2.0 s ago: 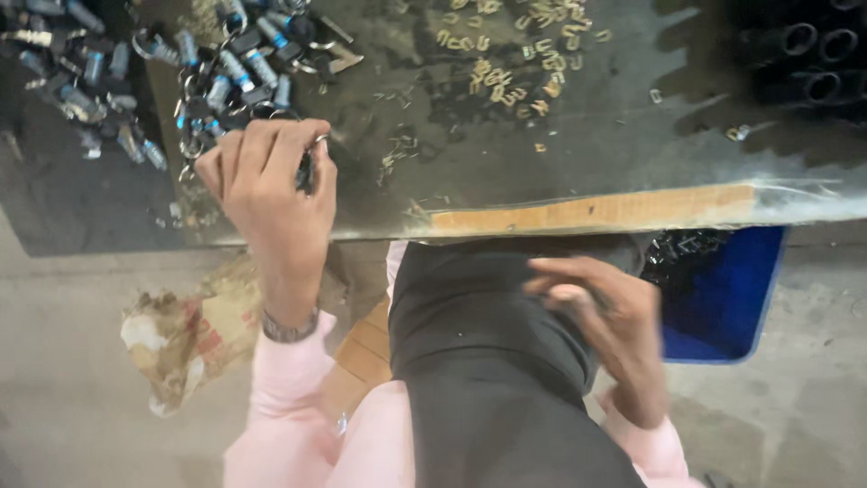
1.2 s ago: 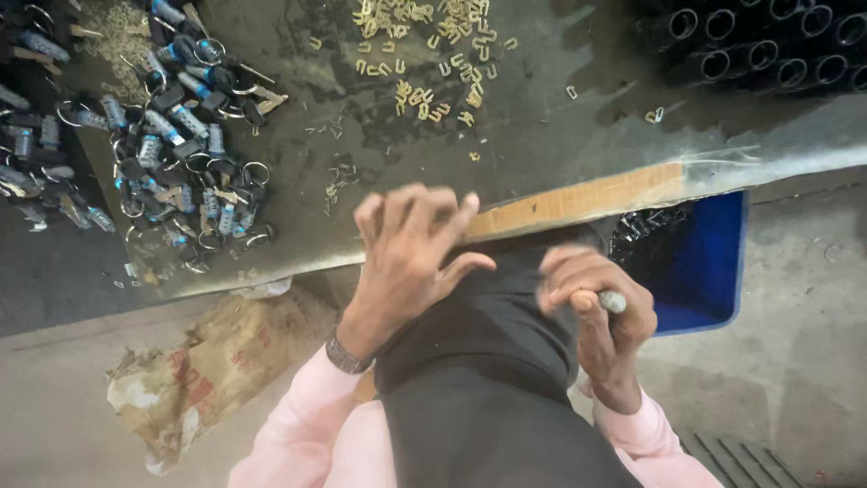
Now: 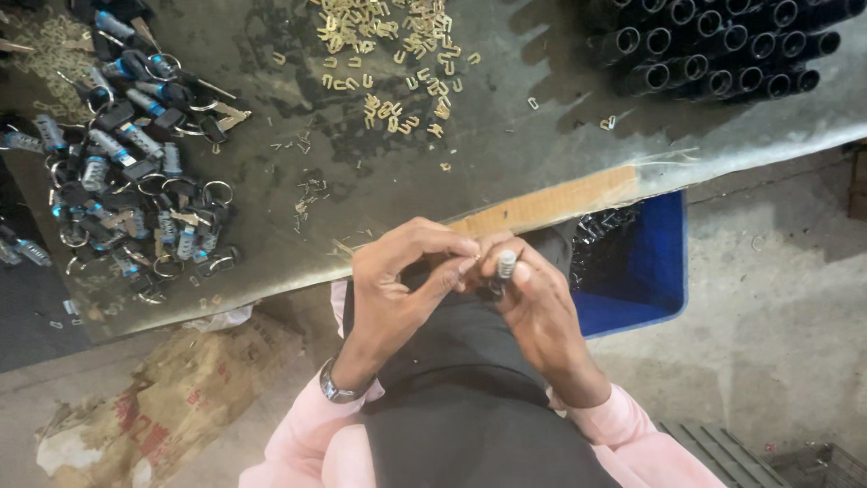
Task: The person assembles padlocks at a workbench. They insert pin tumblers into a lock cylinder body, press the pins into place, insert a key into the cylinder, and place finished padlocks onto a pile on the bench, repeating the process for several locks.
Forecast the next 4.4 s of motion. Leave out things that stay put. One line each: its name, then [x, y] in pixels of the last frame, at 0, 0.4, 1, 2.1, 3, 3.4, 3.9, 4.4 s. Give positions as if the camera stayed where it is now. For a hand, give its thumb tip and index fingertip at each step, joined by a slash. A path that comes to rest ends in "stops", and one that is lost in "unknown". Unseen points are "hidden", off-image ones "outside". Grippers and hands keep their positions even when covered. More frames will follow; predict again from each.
silver and blue lock cylinder with keys: [504, 266] [496, 266] [497, 273] [462, 277] [473, 256] [532, 277] [526, 268] [512, 253]
black tubular lock housing: hidden hidden hidden [693, 182] [534, 253] [557, 279] [554, 268] [541, 256]
left hand: [464, 260]/[466, 242] [472, 261]/[471, 248] [484, 279]/[483, 249] [453, 271]/[470, 248] [447, 262]/[464, 283] [485, 278]/[483, 272] [479, 214]/[423, 136] [466, 256]/[451, 206]
right hand: [516, 273]/[494, 264] [505, 281]/[497, 261] [494, 290]/[502, 279] [681, 206]/[702, 180] [519, 268]/[523, 242] [504, 300]/[507, 266] [516, 287]/[517, 257] [496, 275]/[506, 250]

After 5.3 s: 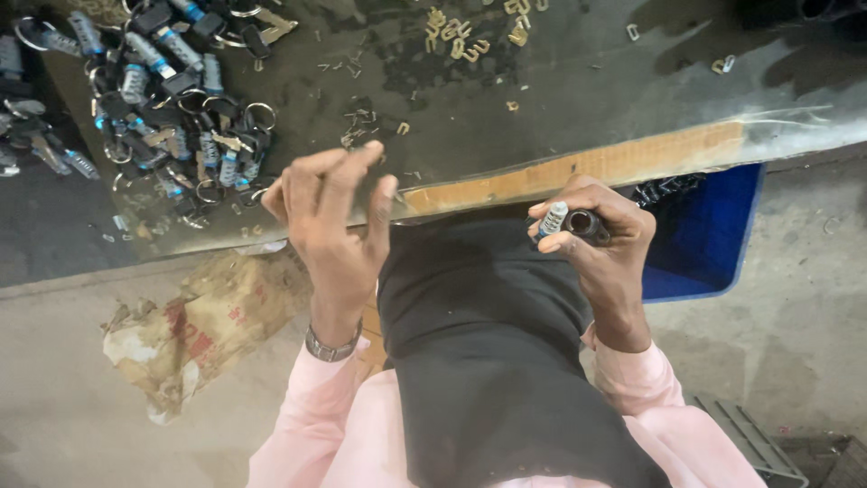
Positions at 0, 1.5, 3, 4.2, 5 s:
silver and blue lock cylinder with keys: [551, 221] [514, 235] [502, 261] [500, 238] [557, 243]
black tubular lock housing: [587, 225] [553, 239] [551, 258] [566, 245] [589, 244]
left hand: [399, 182]/[374, 148] [475, 233]/[473, 216] [504, 269]/[513, 243] [478, 240]/[492, 259] [462, 226]/[425, 166]
right hand: [531, 240]/[550, 214] [504, 265]/[512, 236] [500, 280]/[523, 255] [596, 227]/[592, 220] [546, 264]/[537, 244]

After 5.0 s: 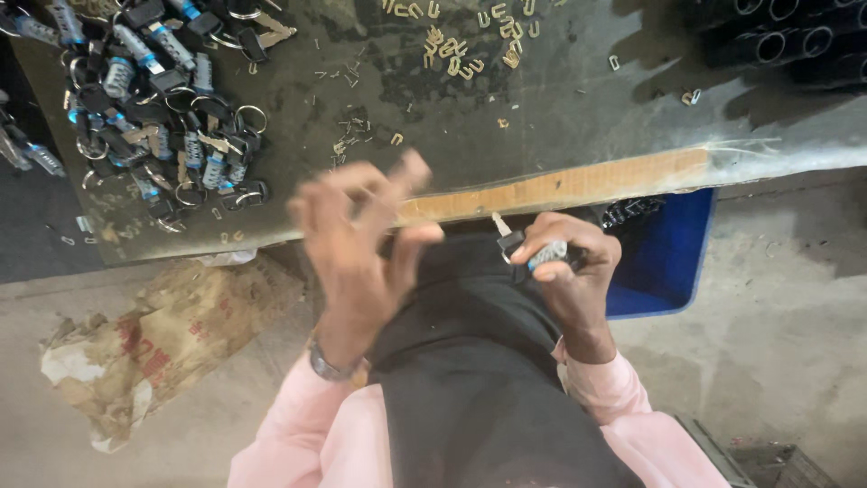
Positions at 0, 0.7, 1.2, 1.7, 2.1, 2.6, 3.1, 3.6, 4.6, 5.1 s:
silver and blue lock cylinder with keys: [545, 255] [539, 259] [521, 261] [517, 260] [510, 257] [511, 258] [533, 263] [517, 264] [515, 265] hidden
black tubular lock housing: [574, 256] [571, 261] [551, 267] [550, 266] [543, 263] [547, 266] [571, 264] [559, 266] [546, 266] hidden
left hand: [457, 235]/[421, 175] [455, 243]/[456, 231] [505, 257]/[516, 246] [500, 253]/[507, 238] [505, 262]/[516, 250] [500, 263]/[508, 210] [485, 285]/[484, 241] [485, 269]/[505, 291] [495, 272]/[482, 276] [504, 291]/[510, 276]
right hand: [535, 275]/[524, 256] [524, 278]/[522, 260] [503, 284]/[524, 263] [501, 283]/[512, 270] [496, 282]/[511, 267] [492, 289]/[513, 261] [534, 271]/[512, 257] [529, 277]/[500, 252] [569, 244]/[557, 243] [534, 252]/[539, 275]

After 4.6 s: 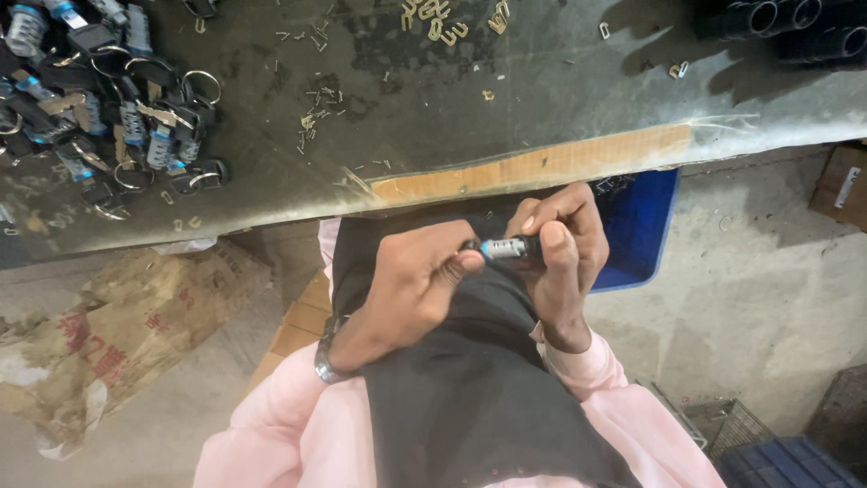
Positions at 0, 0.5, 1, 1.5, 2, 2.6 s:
left hand: [482, 256]/[467, 260] [489, 275]/[496, 259] [454, 201]/[463, 187] [468, 185]/[470, 162] [453, 267]/[463, 251] [220, 134]/[189, 99]
right hand: [559, 225]/[543, 224] [518, 233]/[522, 257] [575, 233]/[582, 218] [502, 224]/[485, 215] [505, 224]/[495, 205] [492, 204]/[474, 180]

